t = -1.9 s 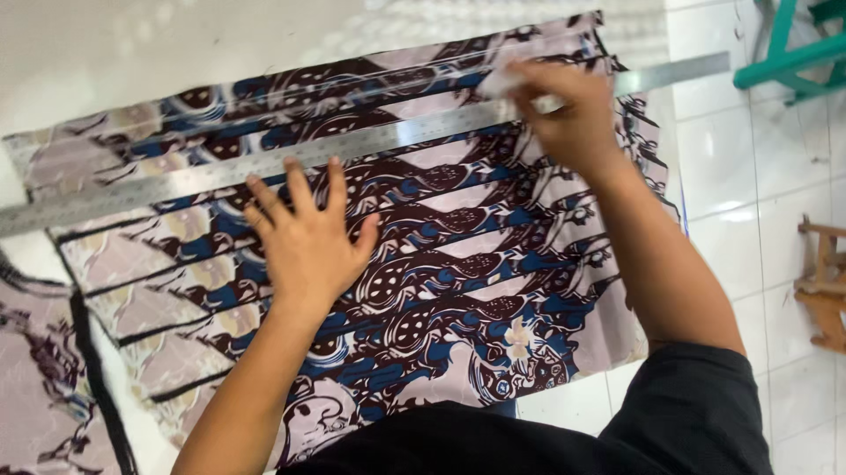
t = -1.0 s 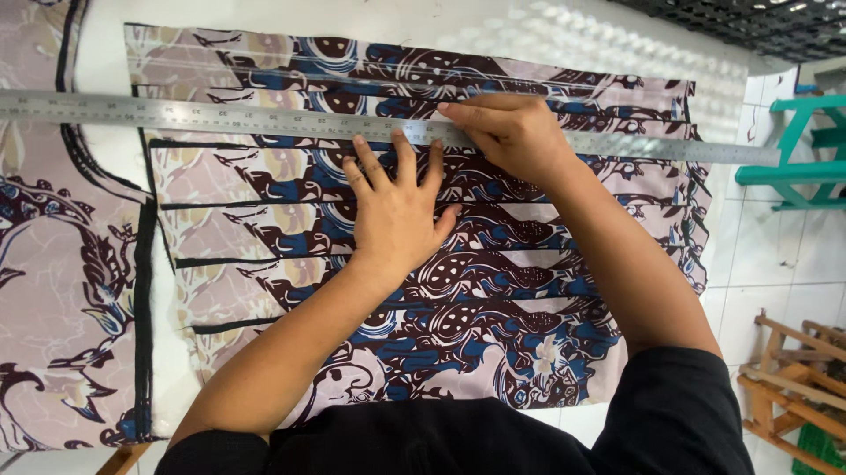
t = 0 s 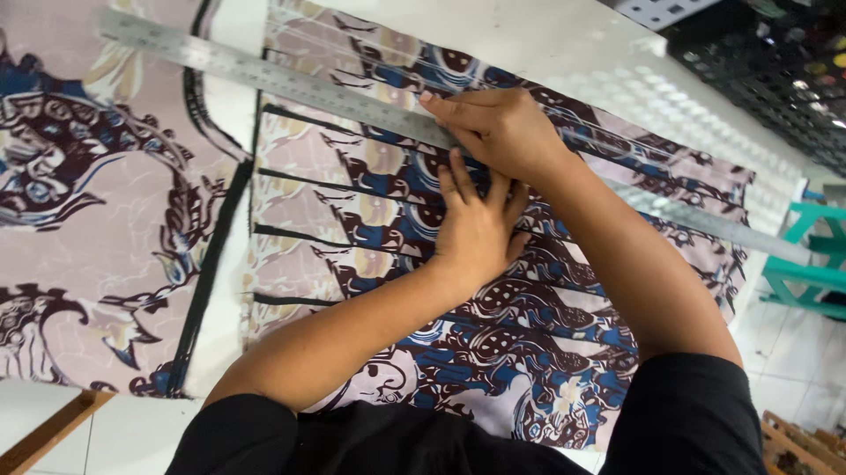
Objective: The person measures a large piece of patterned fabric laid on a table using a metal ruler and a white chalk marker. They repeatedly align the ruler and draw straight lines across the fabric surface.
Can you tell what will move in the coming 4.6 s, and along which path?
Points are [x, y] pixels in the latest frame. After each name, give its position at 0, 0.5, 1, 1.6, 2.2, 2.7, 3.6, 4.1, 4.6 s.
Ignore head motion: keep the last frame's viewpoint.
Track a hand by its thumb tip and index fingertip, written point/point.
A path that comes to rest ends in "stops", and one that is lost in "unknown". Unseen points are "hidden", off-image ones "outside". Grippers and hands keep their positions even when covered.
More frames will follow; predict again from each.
long metal ruler: [456, 140] [456, 140] [474, 126] [487, 135] [486, 136] [487, 130] [456, 132] stops
white tailor's chalk: [427, 99] [397, 76] [560, 148] [557, 157] [559, 150] [554, 146] [471, 116] [426, 108] [293, 65]
left hand: [524, 237]/[522, 174] [522, 228]/[520, 164] [512, 209]/[507, 145] [437, 182]/[423, 124] [435, 194]/[414, 131] [430, 189]/[419, 128] [431, 191]/[418, 129] [430, 192]/[414, 130] [420, 191]/[402, 133]
right hand: [449, 125]/[423, 101] [420, 92]/[401, 68] [564, 162]/[563, 146] [561, 165]/[559, 151] [561, 163]/[560, 151] [556, 155]/[555, 144] [477, 122]/[484, 110] [433, 115]/[435, 99] [307, 75]/[303, 51]

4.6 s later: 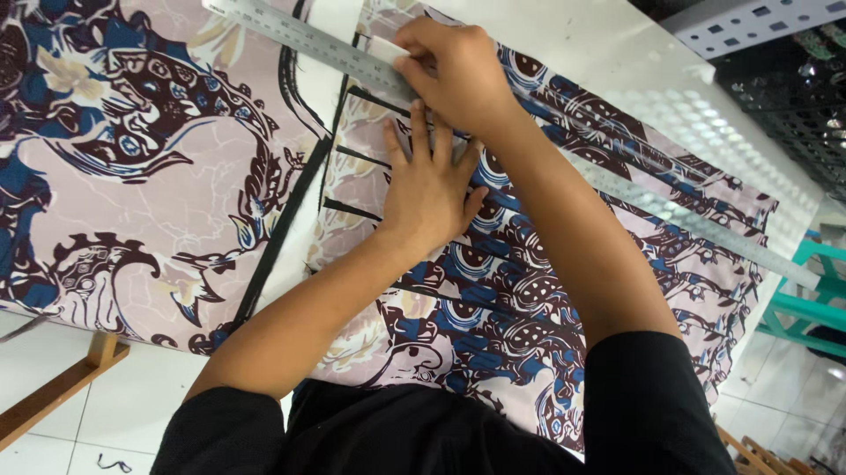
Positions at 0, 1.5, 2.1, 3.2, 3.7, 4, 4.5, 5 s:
long metal ruler: [516, 139] [561, 174] [535, 286] [569, 348] stops
white tailor's chalk: [387, 51] hidden hidden [619, 331] [625, 326] [629, 333] [619, 364] [610, 396]
white rectangular card strip: hidden hidden hidden hidden hidden hidden [631, 318] [635, 261]
left hand: [482, 189]/[476, 131] [447, 136]/[447, 128] [453, 267]/[446, 257] [189, 230]/[96, 185] [121, 110]/[56, 89] unknown
right hand: [398, 62]/[400, 39] [694, 242]/[692, 241] [649, 325]/[652, 319] [614, 318]/[614, 317] [619, 315]/[618, 313] [623, 315]/[625, 314] [620, 335]/[656, 313] [616, 273]/[633, 261]

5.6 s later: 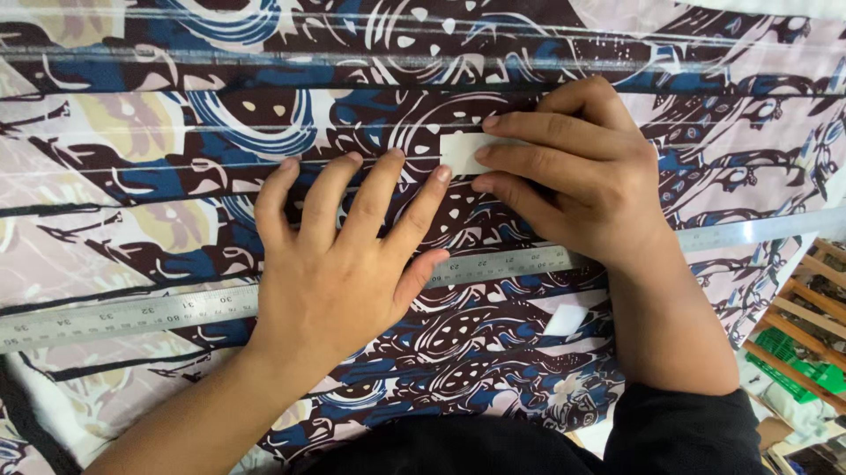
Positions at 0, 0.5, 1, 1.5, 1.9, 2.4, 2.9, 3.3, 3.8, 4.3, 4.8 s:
white rectangular card strip: [496, 150] [491, 147] [496, 147] [516, 148] [534, 158] [538, 172] [554, 179] [567, 184] [624, 66] [615, 67] [615, 67]
left hand: [443, 252]/[439, 177] [439, 245]/[433, 175] [440, 247]/[437, 178] [447, 248]/[446, 178] [459, 253]/[448, 187] [466, 258]/[450, 179] [474, 268]/[470, 178] [473, 261]/[466, 175] [472, 254]/[471, 168] [470, 247]/[465, 163] [473, 248]/[466, 163]
right hand: [475, 179]/[484, 153] [477, 169]/[479, 152] [481, 166]/[484, 151] [501, 199]/[501, 170] [538, 196]/[540, 140] [543, 194]/[553, 147] [526, 260]/[513, 236] [549, 187]/[561, 169] [605, 48]/[618, 32] [596, 45]/[611, 37] [589, 51]/[630, 49]

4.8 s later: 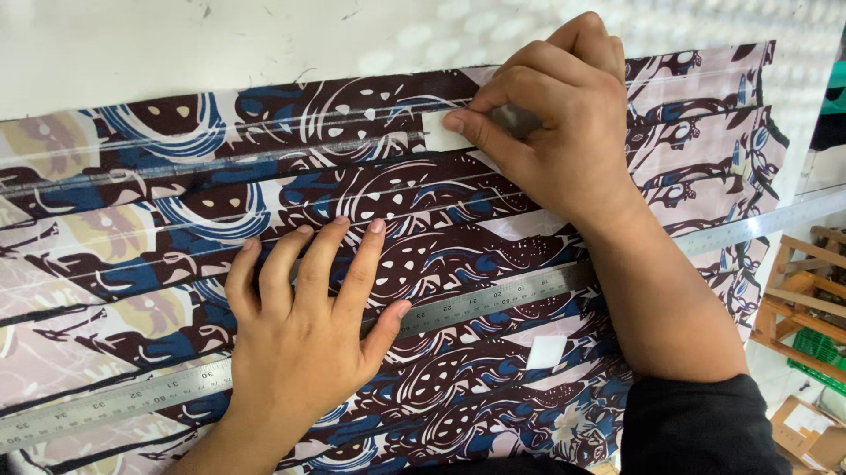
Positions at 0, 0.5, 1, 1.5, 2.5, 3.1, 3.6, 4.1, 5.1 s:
white rectangular card strip: [484, 127] [479, 129] [480, 129] [510, 100] [479, 202] [475, 203] [743, 168] [670, 251] [581, 354]
left hand: [404, 303]/[378, 232] [398, 305]/[370, 237] [402, 303]/[376, 233] [401, 306]/[376, 234] [395, 318]/[362, 245] [398, 314]/[363, 238] [409, 326]/[374, 254] [404, 328]/[364, 270] [136, 296]/[140, 289]
right hand: [457, 120]/[488, 113] [724, 25]/[704, 73] [463, 143]/[468, 94] [507, 122]/[521, 105] [458, 203]/[461, 195] [451, 202]/[462, 192] [768, 178]/[762, 174] [598, 356]/[634, 326] [571, 375]/[590, 353]

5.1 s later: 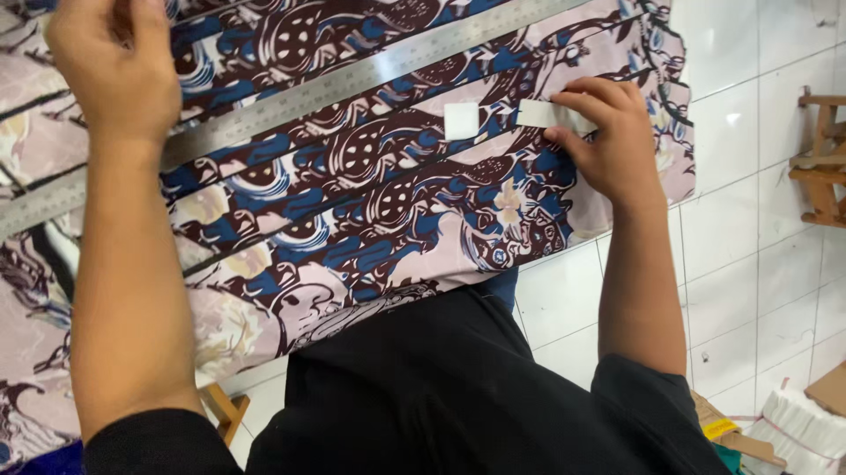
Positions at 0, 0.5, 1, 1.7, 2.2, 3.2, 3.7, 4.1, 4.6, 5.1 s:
white tailor's chalk: [461, 120] [461, 120] [461, 120] [461, 120] [461, 120] [455, 145] outside outside outside [501, 97]
white rectangular card strip: [558, 116] [492, 43] [460, 10] outside outside outside outside outside outside outside
left hand: [147, 18]/[152, 22] [345, 119]/[331, 78] [407, 23]/outside [420, 49]/outside [424, 54]/outside [429, 53]/outside [429, 47]/outside [427, 46]/outside [427, 45]/outside [432, 51]/outside
right hand: [547, 135]/[557, 99] [509, 39]/[514, 31] unknown

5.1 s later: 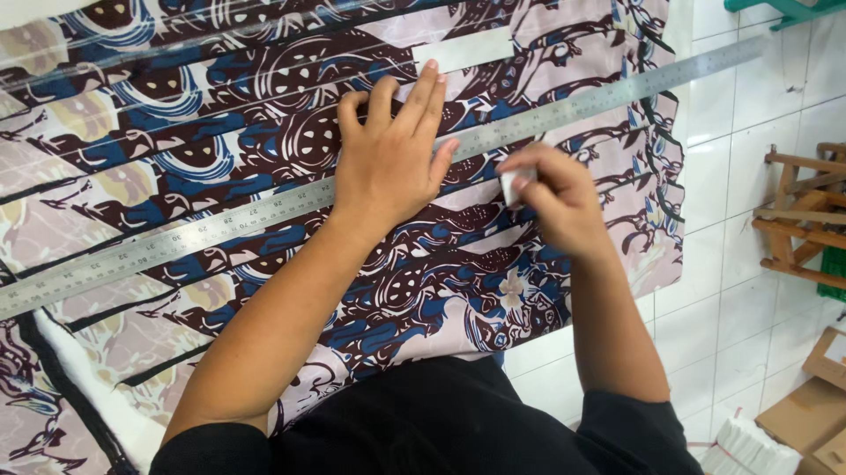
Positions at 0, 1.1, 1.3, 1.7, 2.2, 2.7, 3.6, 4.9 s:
white tailor's chalk: [517, 186] [477, 263] [475, 259] [445, 252] [449, 256] [458, 248] [481, 230] [90, 97]
white rectangular card strip: [463, 51] [313, 67] [296, 68] [178, 181] [175, 168] [185, 131] [180, 114] [170, 101]
right hand: [518, 181]/[503, 170] [471, 260]/[464, 254] [473, 257]/[466, 251] [453, 258]/[445, 250] [454, 254]/[446, 247] [461, 243]/[454, 242] [481, 221]/[479, 221] [80, 103]/[44, 91]

